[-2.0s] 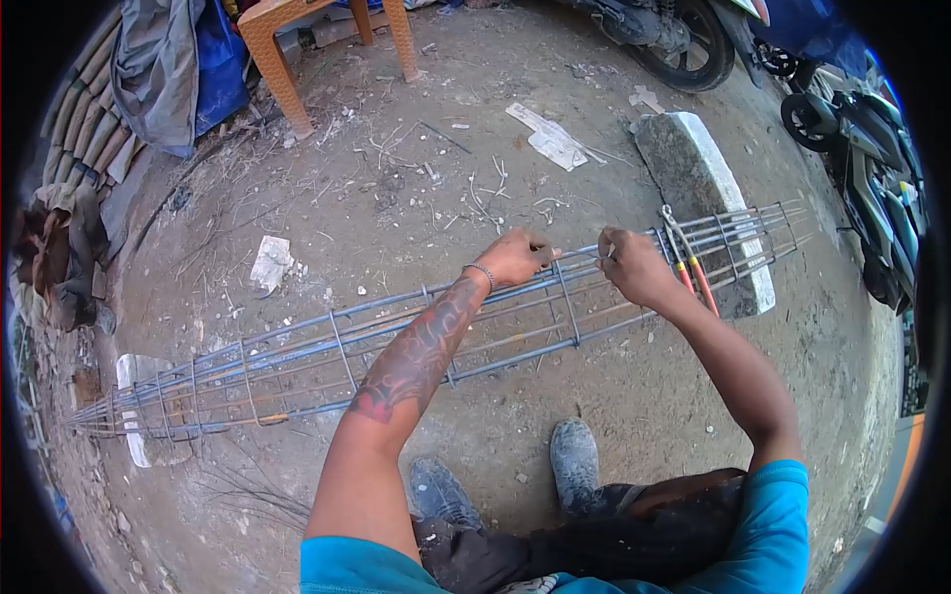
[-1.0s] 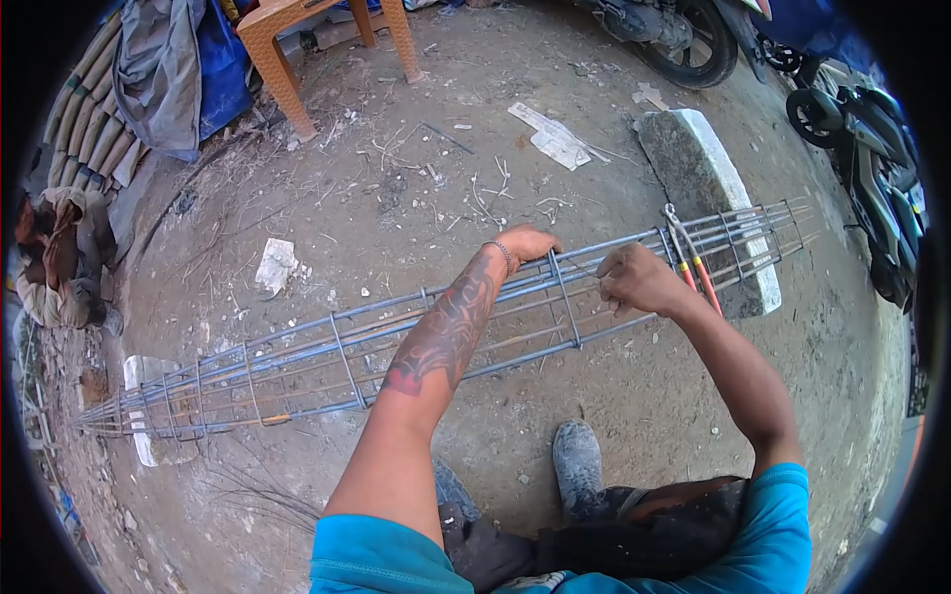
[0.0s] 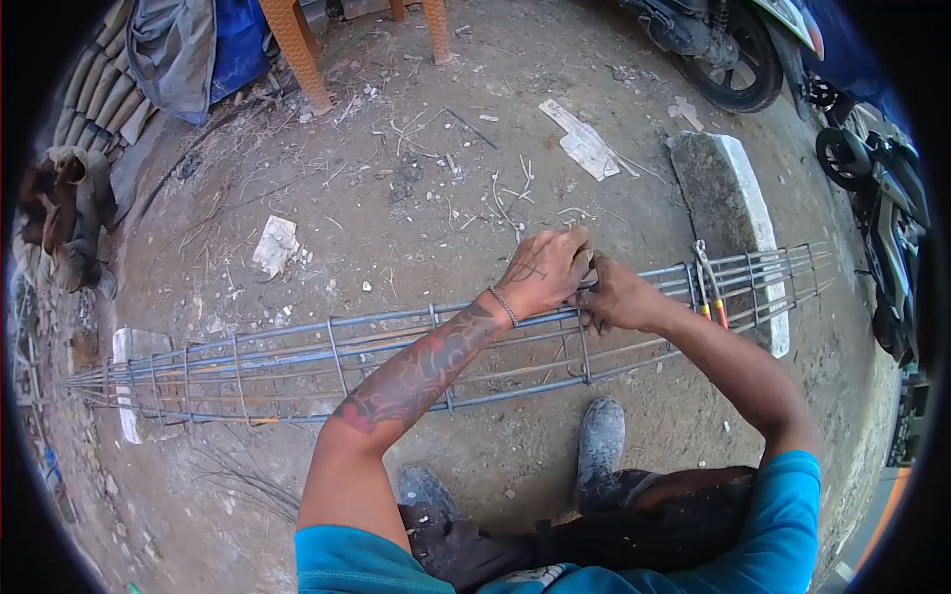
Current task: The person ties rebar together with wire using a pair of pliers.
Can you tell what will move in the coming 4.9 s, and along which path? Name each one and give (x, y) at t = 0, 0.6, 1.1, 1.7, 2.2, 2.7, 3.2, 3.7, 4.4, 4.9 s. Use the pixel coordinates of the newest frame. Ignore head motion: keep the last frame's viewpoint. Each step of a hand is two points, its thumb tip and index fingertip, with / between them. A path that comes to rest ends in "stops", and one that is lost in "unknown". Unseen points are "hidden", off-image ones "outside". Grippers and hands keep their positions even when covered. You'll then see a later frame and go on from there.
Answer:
left hand: (585, 253)/(575, 249) (572, 270)/(558, 270) (580, 367)/(553, 309) (573, 293)/(549, 299) (579, 272)/(571, 268) (573, 305)/(576, 290) (553, 304)/(541, 296) (555, 297)/(541, 279) (570, 265)/(558, 262) (569, 258)/(553, 261)
right hand: (571, 298)/(581, 283) (571, 296)/(574, 283) (573, 296)/(577, 285) (569, 292)/(584, 275) (571, 302)/(582, 286) (576, 302)/(579, 287) (571, 302)/(578, 288) (567, 284)/(578, 293) (597, 310)/(591, 286) (586, 308)/(578, 286)

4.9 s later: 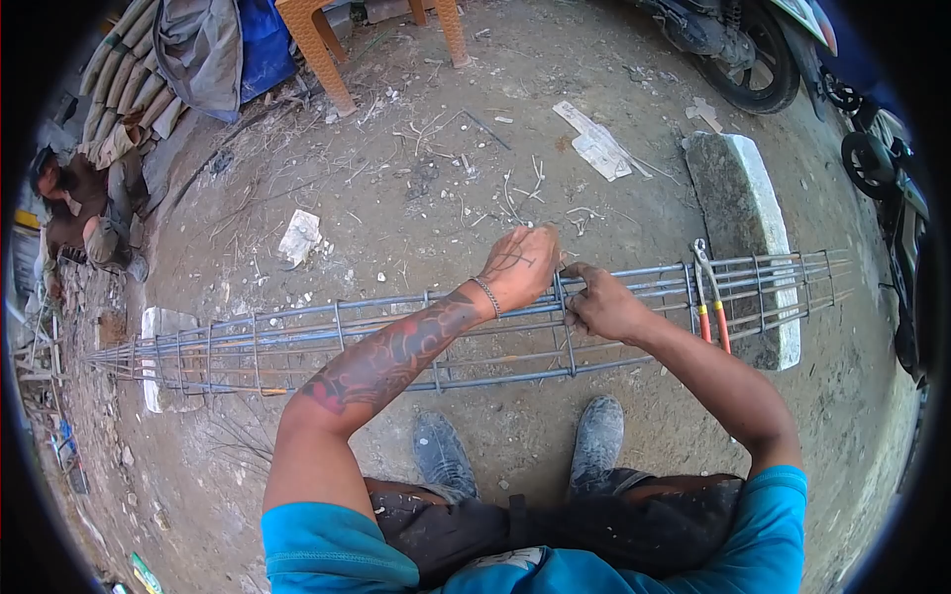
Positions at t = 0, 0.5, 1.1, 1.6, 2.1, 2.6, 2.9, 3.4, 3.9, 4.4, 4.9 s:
left hand: (555, 252)/(541, 255) (560, 250)/(548, 256) (566, 260)/(555, 253) (560, 281)/(562, 273) (550, 291)/(549, 282) (519, 278)/(508, 274) (550, 281)/(543, 295) (546, 276)/(539, 281) (546, 281)/(548, 271) stops
right hand: (572, 302)/(569, 281) (562, 296)/(574, 278) (564, 295)/(574, 278) (563, 293)/(568, 286) (561, 287)/(571, 279) (561, 291)/(572, 279) (563, 292)/(574, 265) (561, 290)/(574, 268) (562, 294)/(575, 274) (591, 282)/(586, 265) (559, 296)/(573, 271)

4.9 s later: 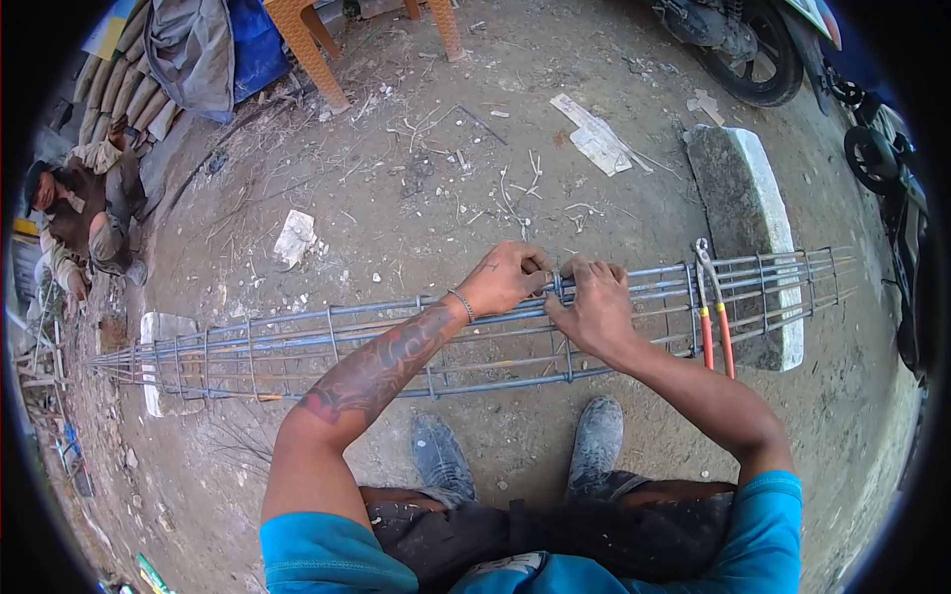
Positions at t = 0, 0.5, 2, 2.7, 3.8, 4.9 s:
left hand: (545, 280)/(543, 275) (547, 275)/(548, 271) (543, 283)/(548, 274) (546, 303)/(547, 281) (547, 285)/(552, 276) (544, 275)/(542, 272)
right hand: (555, 299)/(569, 273) (552, 299)/(567, 274) (564, 307)/(570, 276) (564, 274)/(566, 270) (575, 318)/(572, 302) (563, 293)/(568, 277)

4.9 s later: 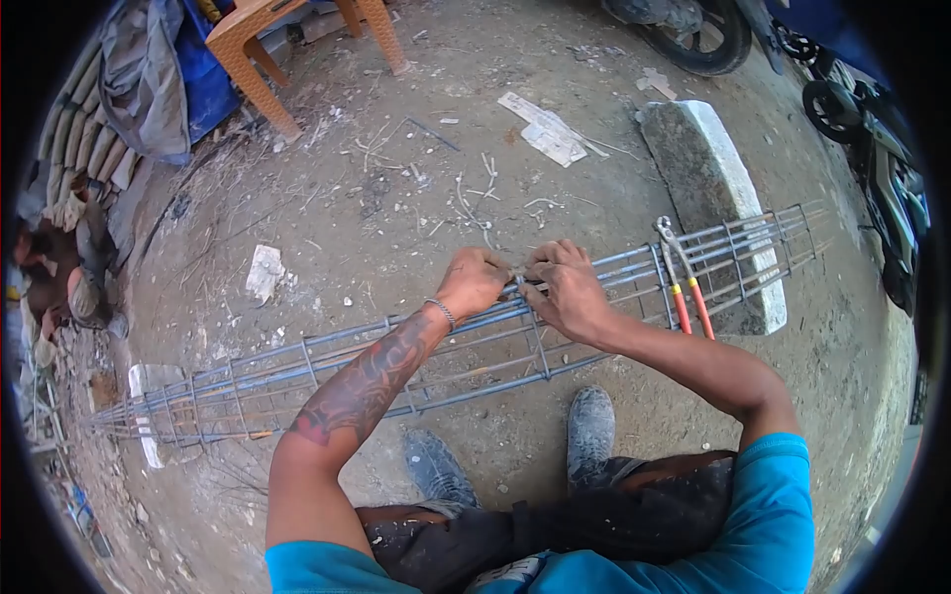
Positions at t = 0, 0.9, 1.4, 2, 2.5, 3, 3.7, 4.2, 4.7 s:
pliers with red and yellow handles: (682, 278) (682, 278) (682, 278) (682, 278) (682, 278) (679, 288) (641, 313) (552, 332) (522, 312)
thin tie wire: (519, 276) (523, 281) (518, 282) (520, 280) (516, 277) (519, 279) (518, 277) (520, 282) (494, 281)
left hand: (508, 277)/(505, 274) (503, 298)/(511, 277) (513, 294)/(507, 279) (517, 271)/(505, 275) (509, 275)/(503, 283) stops
right hand: (527, 292)/(531, 275) (546, 303)/(543, 284) (532, 288)/(533, 283) (529, 290)/(535, 269) (518, 286)/(522, 271) (657, 260)/(679, 246) (654, 305)/(648, 305) (557, 320)/(558, 345) (523, 292)/(524, 312)

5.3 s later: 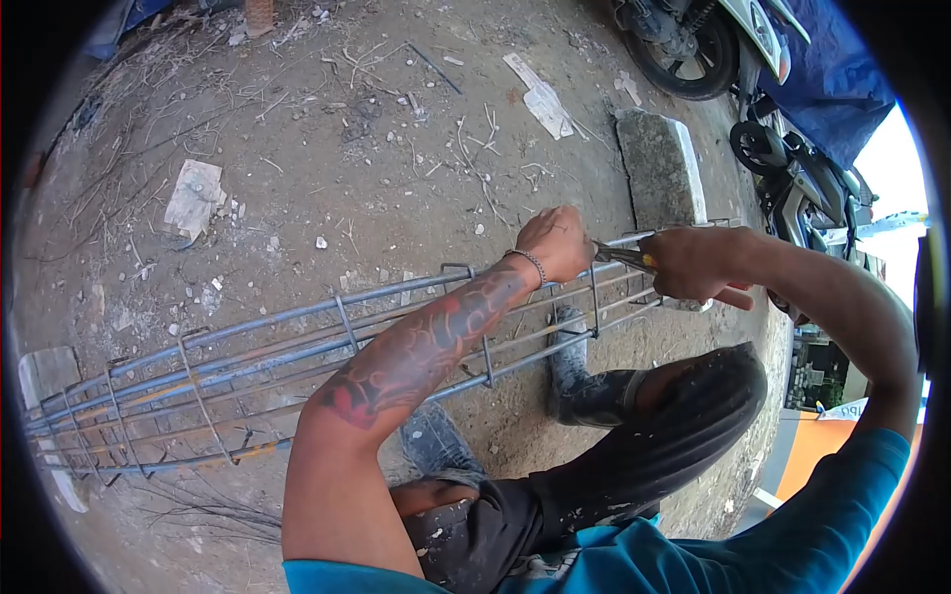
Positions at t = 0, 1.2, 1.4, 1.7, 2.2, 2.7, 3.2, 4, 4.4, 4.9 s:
pliers with red and yellow handles: (654, 264) (609, 178) (634, 183) (663, 233) (677, 256) (698, 262) stops
left hand: (590, 250)/(570, 241) (586, 266)/(562, 239) (582, 262)/(568, 236) (583, 258)/(580, 238) (588, 252)/(588, 242) (587, 245)/(585, 237) (572, 237)/(563, 236) (571, 233)/(558, 233) (587, 241)/(584, 235) (587, 241)/(585, 236)
right hand: (670, 287)/(672, 279) (608, 165)/(602, 158) (637, 172)/(626, 164) (671, 242)/(664, 233) (675, 268)/(684, 236) (601, 255)/(601, 247) (603, 259)/(605, 249) (588, 257)/(590, 242) (607, 258)/(614, 237) (621, 262)/(613, 251)

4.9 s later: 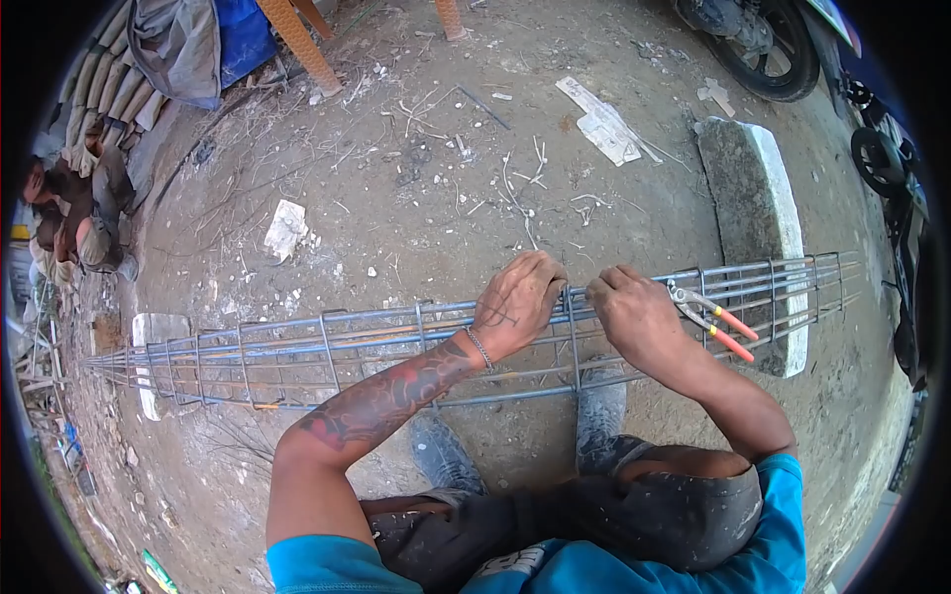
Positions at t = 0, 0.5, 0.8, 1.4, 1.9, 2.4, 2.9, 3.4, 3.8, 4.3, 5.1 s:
pliers with red and yellow handles: (712, 316) (712, 316) (712, 316) (712, 316) (712, 316) (725, 309) (654, 286) (597, 261) (583, 255) stops
thin tie wire: (571, 290) (561, 279) (568, 271) (570, 265) (562, 282) (565, 285) (565, 288) (556, 290) (551, 291) hidden hidden
left hand: (558, 283)/(556, 278) (564, 296)/(559, 282) (570, 276)/(554, 275) (569, 276)/(550, 279) (559, 277)/(549, 286) (559, 273)/(546, 283) (560, 275)/(549, 280) (559, 275)/(550, 278) (557, 275)/(548, 279) (617, 295)/(609, 286) (621, 319)/(598, 300)
right hand: (605, 309)/(598, 296) (576, 273)/(568, 265) (576, 261)/(571, 225) (589, 273)/(596, 241) (705, 330)/(720, 298) (732, 317)/(737, 323) (673, 324)/(692, 309) (639, 279)/(625, 261) (613, 223)/(620, 222) (627, 258)/(620, 219) (650, 230)/(640, 204)

